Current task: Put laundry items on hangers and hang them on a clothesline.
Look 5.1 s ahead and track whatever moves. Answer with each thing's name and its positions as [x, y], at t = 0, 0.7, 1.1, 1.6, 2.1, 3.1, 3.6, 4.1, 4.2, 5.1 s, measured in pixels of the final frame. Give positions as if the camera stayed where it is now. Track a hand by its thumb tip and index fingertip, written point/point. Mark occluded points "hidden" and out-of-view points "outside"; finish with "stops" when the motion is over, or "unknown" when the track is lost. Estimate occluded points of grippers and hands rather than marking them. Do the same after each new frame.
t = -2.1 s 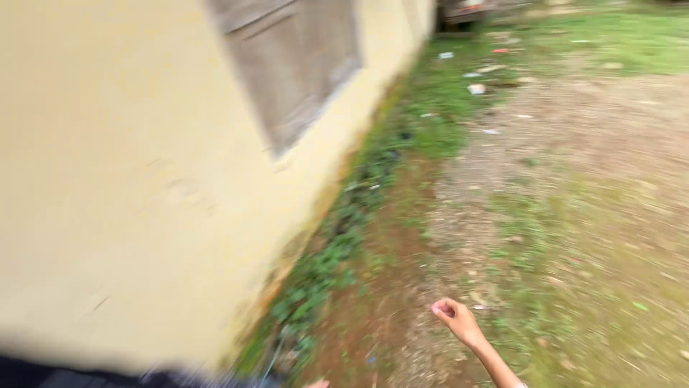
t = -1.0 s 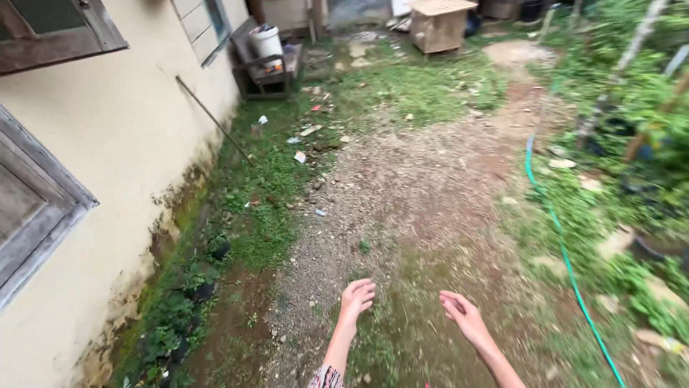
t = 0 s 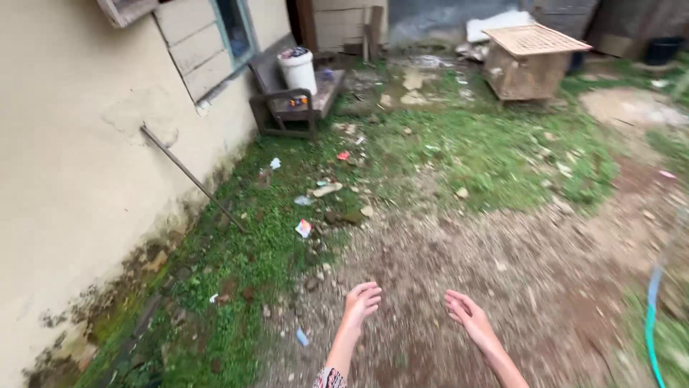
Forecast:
black floral dress: [297, 52] [297, 52] [297, 52] [297, 52] [297, 52] [297, 52] [294, 61] [291, 18] stops
left hand: [371, 285]/[375, 280] [376, 146]/[376, 146] [363, 112]/[364, 113] [351, 72]/[351, 74] [337, 62]/[336, 64] [286, 65]/[285, 67] [292, 68]/[286, 72] [288, 43]/[279, 46] [285, 37]/[278, 37] [275, 29]/[270, 23]
right hand: [452, 298]/[446, 288] [420, 151]/[418, 149] [401, 112]/[398, 112] [381, 69]/[378, 71] [363, 55]/[360, 58] [299, 70]/[290, 65] [298, 80]/[295, 82] [285, 32]/[282, 31] [283, 28]/[281, 27] [285, 32]/[283, 34]

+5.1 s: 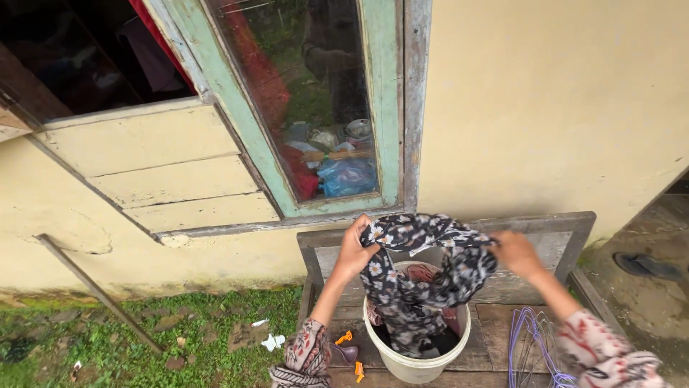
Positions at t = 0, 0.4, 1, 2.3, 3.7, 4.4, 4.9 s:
black floral dress: [422, 269] [433, 236] [437, 210] [394, 276] [407, 292] [433, 281] [461, 277]
left hand: [380, 247]/[373, 231] [374, 237]/[363, 215] [356, 219]/[352, 208] [378, 181]/[384, 178] [397, 255]/[404, 236] [410, 275]/[410, 257] [410, 268]/[412, 253]
right hand: [479, 246]/[482, 240] [515, 193]/[507, 182] [526, 81]/[504, 67] [409, 264]/[414, 241] [453, 269]/[452, 259] [526, 383]/[533, 384] outside

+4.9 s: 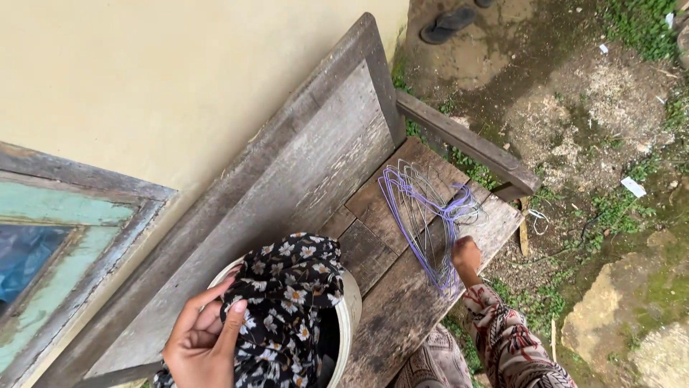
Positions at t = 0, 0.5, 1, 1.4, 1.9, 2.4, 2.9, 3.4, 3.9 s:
black floral dress: [282, 313] [280, 340] [262, 357] [258, 354] outside outside outside outside outside
purple wire hanger: [428, 224] [438, 240] [380, 255] [294, 368] outside outside outside outside outside
left hand: [240, 304]/[226, 282] [230, 309]/[222, 299] [170, 297]/[173, 294] [135, 293]/[133, 280] [190, 305]/[191, 285] [146, 363]/[162, 329] outside/[65, 373] outside outside
right hand: [454, 241]/[461, 241] [438, 244]/[453, 252] [404, 229]/[414, 229] [347, 256]/[361, 253] [222, 302]/[240, 290] [208, 282]/[220, 299] [241, 281]/[248, 258] [242, 268]/[217, 239] [217, 223]/[232, 225]

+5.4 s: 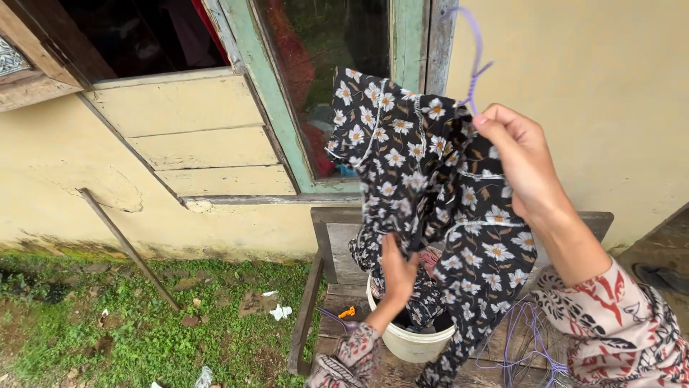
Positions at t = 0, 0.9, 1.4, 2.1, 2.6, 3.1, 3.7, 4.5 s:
black floral dress: [436, 205] [421, 258] [419, 292] [413, 296] stops
purple wire hanger: [472, 108] [500, 234] [481, 277] [480, 272] [486, 276] [479, 275] [486, 272] hidden
left hand: [415, 252]/[406, 239] [367, 213]/[366, 218] [412, 238]/[407, 235] [412, 239]/[406, 232] [410, 245]/[400, 246] [409, 253]/[395, 257] [408, 255]/[396, 256] [391, 251]/[375, 260]
right hand: [480, 119]/[482, 138] [508, 232]/[507, 244] [436, 267]/[433, 264] [422, 248]/[414, 242] [418, 251]/[415, 249] [415, 256]/[412, 247] [415, 262]/[419, 259] [449, 273]/[458, 277]

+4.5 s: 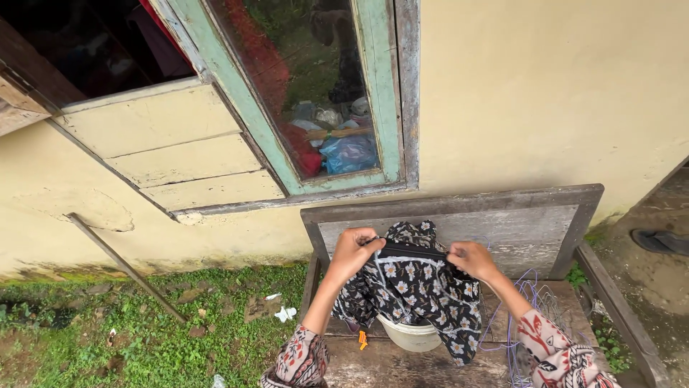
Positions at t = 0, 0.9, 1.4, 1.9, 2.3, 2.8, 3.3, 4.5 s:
black floral dress: [415, 286] [410, 289] [413, 265] [408, 265] [409, 265] [391, 256] [378, 250] [165, 283]
purple wire hanger: hidden [459, 238] [412, 205] [416, 195] [408, 197] [376, 181] [354, 172] outside
left hand: [384, 242]/[370, 253] [374, 265]/[366, 271] [362, 211]/[354, 188] [327, 215]/[328, 209] [367, 219]/[372, 205] [331, 193]/[323, 194] [305, 191]/[296, 192] outside
right hand: [446, 256]/[455, 259] [475, 262]/[478, 263] [456, 213]/[465, 221] [472, 195]/[491, 207] [459, 197]/[470, 208] [505, 167]/[501, 175] [430, 172]/[443, 179] [80, 69]/[105, 73]

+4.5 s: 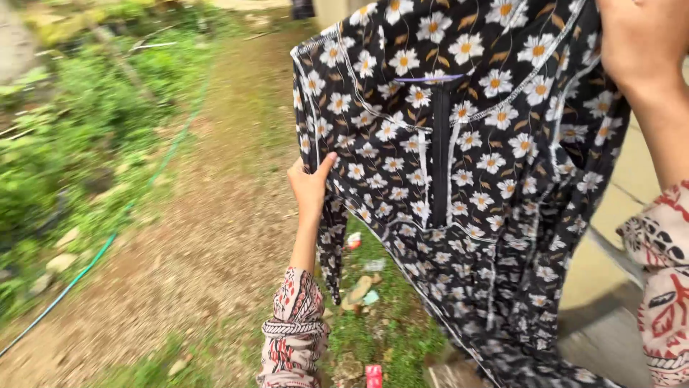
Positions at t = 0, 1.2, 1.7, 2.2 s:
black floral dress: [452, 183] [316, 81] [293, 64] [256, 17]
purple wire hanger: [431, 78] hidden hidden outside
left hand: [334, 157]/[330, 159] [280, 161]/[259, 159] [240, 141]/[224, 132] [236, 88]/[229, 83]

